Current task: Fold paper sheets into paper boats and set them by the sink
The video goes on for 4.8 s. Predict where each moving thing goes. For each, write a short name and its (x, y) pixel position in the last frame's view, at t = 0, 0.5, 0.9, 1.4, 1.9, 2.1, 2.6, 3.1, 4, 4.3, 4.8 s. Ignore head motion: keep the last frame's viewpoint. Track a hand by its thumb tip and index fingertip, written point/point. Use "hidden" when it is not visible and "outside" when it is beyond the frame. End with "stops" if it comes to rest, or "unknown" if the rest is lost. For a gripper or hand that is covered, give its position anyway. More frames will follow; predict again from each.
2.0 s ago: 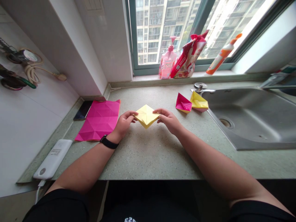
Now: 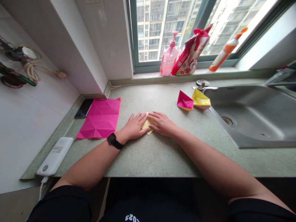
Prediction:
left hand: (150, 129)/(150, 116) (149, 129)/(149, 116) (149, 129)/(148, 117) (149, 130)/(151, 119) (150, 130)/(148, 117) (149, 132)/(147, 116) (149, 133)/(144, 116) (144, 127)/(142, 114) (144, 125)/(146, 126) (143, 126)/(144, 127) (142, 126)/(143, 127)
right hand: (149, 126)/(145, 117) (147, 126)/(144, 115) (146, 127)/(145, 114) (146, 127)/(145, 114) (145, 128)/(145, 114) (145, 129)/(145, 114) (146, 129)/(146, 113) (151, 124)/(152, 112) (152, 127)/(149, 125) (153, 125)/(149, 126) (154, 125)/(152, 128)

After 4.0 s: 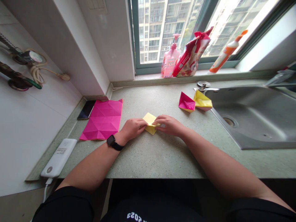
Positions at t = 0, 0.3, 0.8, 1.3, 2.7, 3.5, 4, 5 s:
yellow folded paper: (150, 123) (149, 123) (151, 128) (150, 130) (151, 130) (151, 129) (155, 126) (152, 126)
left hand: (146, 127)/(148, 127) (145, 127)/(147, 128) (144, 127)/(145, 128) (144, 123)/(142, 126) (147, 128)/(152, 127) (144, 129)/(149, 131) (148, 132)/(153, 128) (142, 124)/(142, 125)
right hand: (154, 128)/(151, 126) (155, 126)/(151, 127) (156, 127)/(154, 129) (155, 123)/(154, 125) (153, 122)/(153, 120) (156, 127)/(155, 114) (158, 120)/(155, 117) (154, 124)/(152, 122)

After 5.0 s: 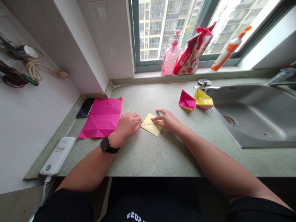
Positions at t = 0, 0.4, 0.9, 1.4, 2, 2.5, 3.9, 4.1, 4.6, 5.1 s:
yellow folded paper: (151, 125) (153, 125) (154, 124) (153, 125) (149, 122) (150, 120) (152, 117) (151, 118) (149, 118) (149, 119)
left hand: (142, 123)/(141, 123) (147, 129)/(149, 129) (145, 127)/(145, 128) (144, 127)/(144, 129) (148, 124)/(140, 106) (147, 121)/(145, 118) (146, 120)/(142, 118) (143, 119)/(142, 119) (139, 119)/(141, 120) (140, 124)/(143, 124)
right hand: (154, 122)/(151, 121) (153, 122)/(152, 119) (162, 117)/(160, 114) (157, 120)/(157, 120) (156, 120)/(155, 122) (155, 121)/(154, 118) (156, 118)/(155, 119) (159, 117)/(155, 117) (159, 116)/(154, 117) (156, 123)/(150, 120)

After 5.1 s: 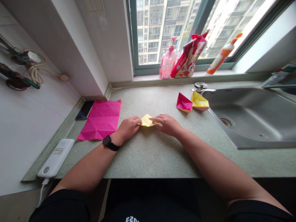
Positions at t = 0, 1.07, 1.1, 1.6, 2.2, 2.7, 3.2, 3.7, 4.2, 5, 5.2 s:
left hand: (139, 125)/(142, 126) (143, 125)/(144, 126) (143, 125)/(143, 126) (143, 123)/(142, 124) (145, 128)/(149, 130) (144, 129)/(149, 131) (145, 130)/(149, 131) (146, 131)/(151, 129) (145, 131)/(147, 131) (141, 125)/(140, 127) (147, 130)/(151, 126)
right hand: (155, 125)/(148, 121) (153, 125)/(153, 129) (153, 125)/(154, 129) (151, 121)/(152, 125) (151, 122)/(153, 123) (149, 127)/(150, 121) (157, 128)/(158, 112) (153, 123)/(150, 120) stops

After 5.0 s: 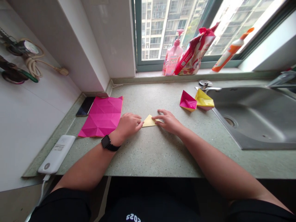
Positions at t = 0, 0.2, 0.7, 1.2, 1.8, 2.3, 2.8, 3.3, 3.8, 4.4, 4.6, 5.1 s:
yellow folded paper: (149, 121) (151, 121) (153, 120) (152, 121) (149, 121) (148, 120) (150, 116) (151, 114) (151, 116) (150, 123) stops
left hand: (144, 122)/(142, 125) (150, 128)/(153, 124) (149, 130)/(152, 127) (148, 128)/(151, 121) (145, 123)/(148, 118) (143, 116)/(145, 115) (144, 115)/(144, 113) (144, 117)/(146, 113) (145, 117)/(146, 114) (147, 122)/(149, 119) (147, 123)/(149, 118) (151, 128)/(150, 116)
right hand: (155, 123)/(152, 119) (155, 123)/(152, 119) (162, 122)/(159, 114) (157, 124)/(152, 121) (154, 120)/(151, 118) (152, 124)/(150, 111) (156, 117)/(154, 113) (158, 115)/(155, 114) (157, 116)/(156, 118) (153, 123)/(151, 120) (152, 123)/(149, 118) (151, 127)/(149, 116)

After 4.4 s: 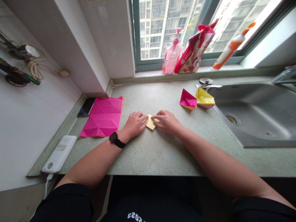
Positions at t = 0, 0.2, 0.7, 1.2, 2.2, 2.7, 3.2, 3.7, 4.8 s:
left hand: (147, 121)/(149, 119) (147, 122)/(149, 118) (151, 127)/(150, 116) (149, 126)/(150, 115) (147, 118)/(147, 119) (148, 121)/(148, 120) stops

